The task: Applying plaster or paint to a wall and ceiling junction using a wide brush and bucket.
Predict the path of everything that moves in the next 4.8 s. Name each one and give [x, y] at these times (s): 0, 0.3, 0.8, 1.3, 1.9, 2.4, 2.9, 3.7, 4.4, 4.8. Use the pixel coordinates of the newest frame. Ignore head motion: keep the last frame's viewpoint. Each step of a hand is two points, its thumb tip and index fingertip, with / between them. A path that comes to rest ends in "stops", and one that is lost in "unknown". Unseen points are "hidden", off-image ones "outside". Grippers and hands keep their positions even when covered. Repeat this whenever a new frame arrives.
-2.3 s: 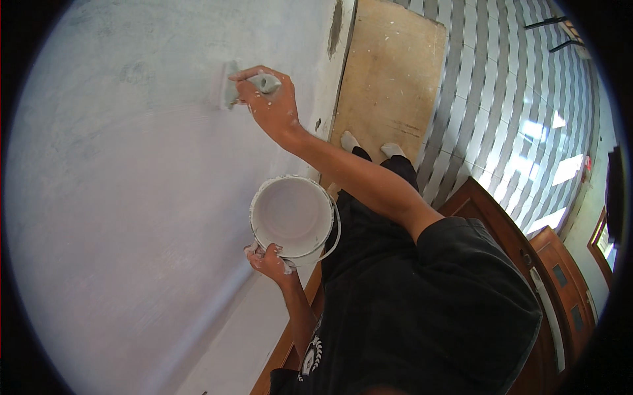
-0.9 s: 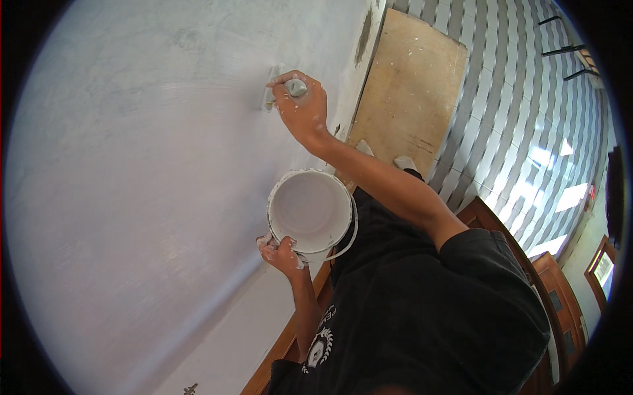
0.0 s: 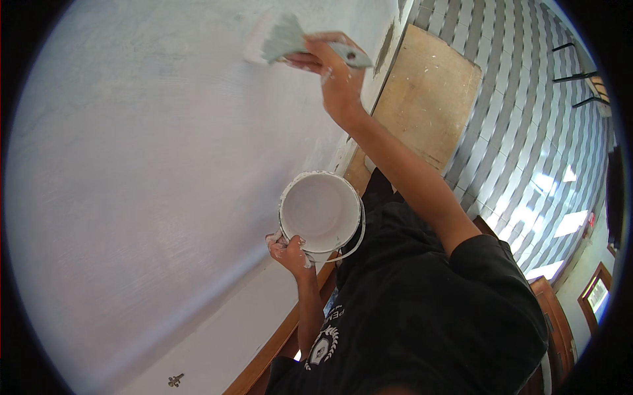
wide gray-green paintbrush: [302, 44] [336, 78] outside [279, 89] [237, 129] hidden [226, 145] [252, 148] [389, 87] [349, 81]
white paint bucket: [319, 214] [320, 214] [321, 210] [328, 209] [341, 203] [362, 189] [348, 194] [363, 190] [334, 214] [316, 225]
left hand: [297, 238]/[284, 235] [297, 237]/[285, 234] [299, 234]/[286, 233] [302, 232]/[289, 229] [317, 217]/[305, 214] [334, 195]/[321, 188] [327, 196]/[316, 191] [325, 202]/[315, 203] [305, 235]/[292, 230] [292, 249]/[278, 246]
right hand: [314, 43]/[307, 40] [337, 72]/[334, 72] outside [294, 91]/[290, 90] [243, 123]/[241, 122] unknown

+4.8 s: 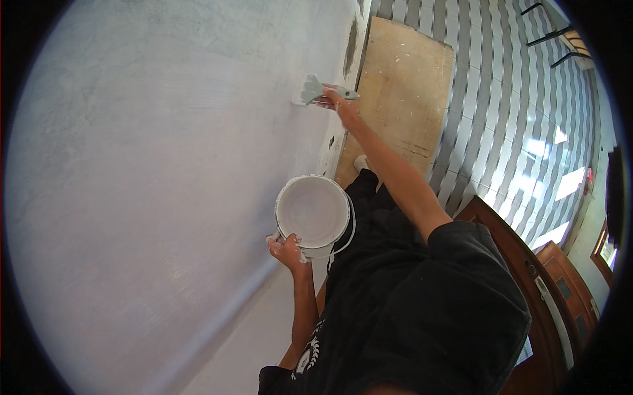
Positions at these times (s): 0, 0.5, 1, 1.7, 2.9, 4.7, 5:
wide gray-green paintbrush: [320, 92] [323, 82] [323, 110] [314, 117] [317, 111] [306, 72] [302, 65]
white paint bucket: [312, 213] [309, 215] [308, 215] [309, 218] [307, 226] [312, 223] [312, 223]
left hand: [295, 235]/[284, 234] [290, 238]/[279, 236] [291, 238]/[279, 237] [290, 244]/[280, 242] stops
right hand: [326, 87]/[320, 83] [328, 81]/[322, 76] [325, 106]/[323, 102] [318, 116]/[314, 117] [324, 110]/[320, 111] [313, 71]/[309, 72] [318, 62]/[308, 63]

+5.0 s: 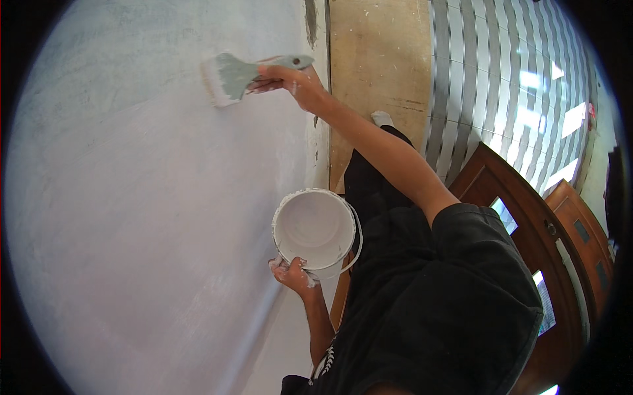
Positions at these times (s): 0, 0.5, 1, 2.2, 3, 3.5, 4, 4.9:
wide gray-green paintbrush: [249, 74] [318, 75] [299, 82] [334, 172] [304, 60] [307, 48] [243, 40] [315, 78]
white paint bucket: [314, 230] [318, 230] [316, 227] [344, 170] [332, 162] [334, 168] [332, 173] [334, 186]
left hand: [299, 258]/[286, 260] [300, 257]/[287, 257] [298, 255]/[285, 254] [324, 193]/[312, 189] [317, 188]/[304, 187] [319, 194]/[308, 194] [318, 197]/[307, 196] [318, 209]/[308, 208]
right hand: [267, 66]/[257, 68] [318, 73]/[317, 75] [316, 78]/[307, 81] [341, 170]/[343, 165] [315, 52]/[308, 58] [308, 44]/[306, 48] [276, 16]/[265, 24] [316, 75]/[316, 77]

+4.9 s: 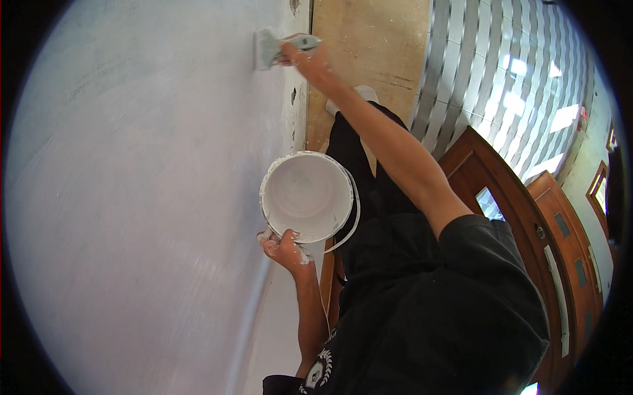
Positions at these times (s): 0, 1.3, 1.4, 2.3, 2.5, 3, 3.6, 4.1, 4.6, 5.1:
wide gray-green paintbrush: [279, 47] hidden hidden hidden hidden [228, 78] hidden [331, 213] [314, 194] [300, 169]
left hand: [288, 231]/[275, 231] [291, 239]/[273, 238] [291, 238]/[273, 238] [288, 228]/[273, 229] [287, 228]/[272, 229] [286, 225]/[272, 227] [286, 218]/[272, 218] [285, 216]/[271, 220] [284, 215]/[270, 215] [282, 206]/[269, 209]

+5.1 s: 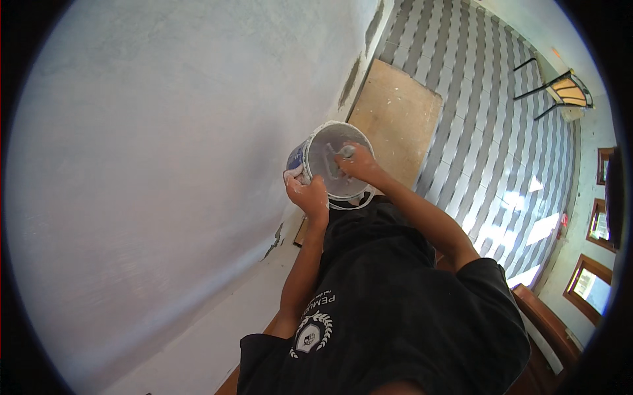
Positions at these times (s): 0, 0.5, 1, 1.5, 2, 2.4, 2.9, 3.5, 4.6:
wide gray-green paintbrush: [337, 159] [403, 137] [401, 111] [338, 60] [346, 71] outside [340, 10] [335, 6] [336, 41]
white paint bucket: [334, 163] [347, 153] [351, 144] [344, 146] [338, 163] stops
left hand: [312, 176]/[303, 171] [317, 170]/[306, 164] [318, 158]/[306, 153] [318, 161]/[307, 155] [315, 176]/[305, 170] stops
right hand: [336, 159]/[341, 157] [420, 132]/[413, 136] [421, 105]/[406, 106] [351, 59]/[343, 59] [352, 67]/[347, 69] outside [357, 11]/[342, 10] outside/[335, 5] [337, 37]/[336, 42]

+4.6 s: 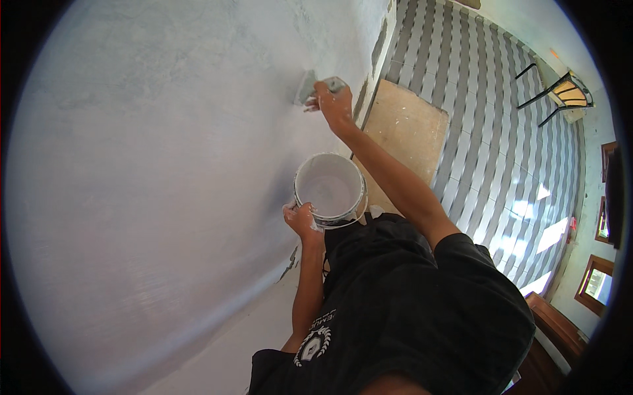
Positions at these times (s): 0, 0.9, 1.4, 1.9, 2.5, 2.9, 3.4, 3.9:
wide gray-green paintbrush: [316, 87] [316, 84] [327, 63] [323, 70] [316, 81] [318, 86] [256, 9] [333, 85]
right hand: [317, 83]/[317, 87] [328, 84]/[320, 88] [332, 56]/[329, 61] outside [325, 79]/[322, 82] [322, 82]/[321, 86] outside/[269, 5] [341, 83]/[336, 87]

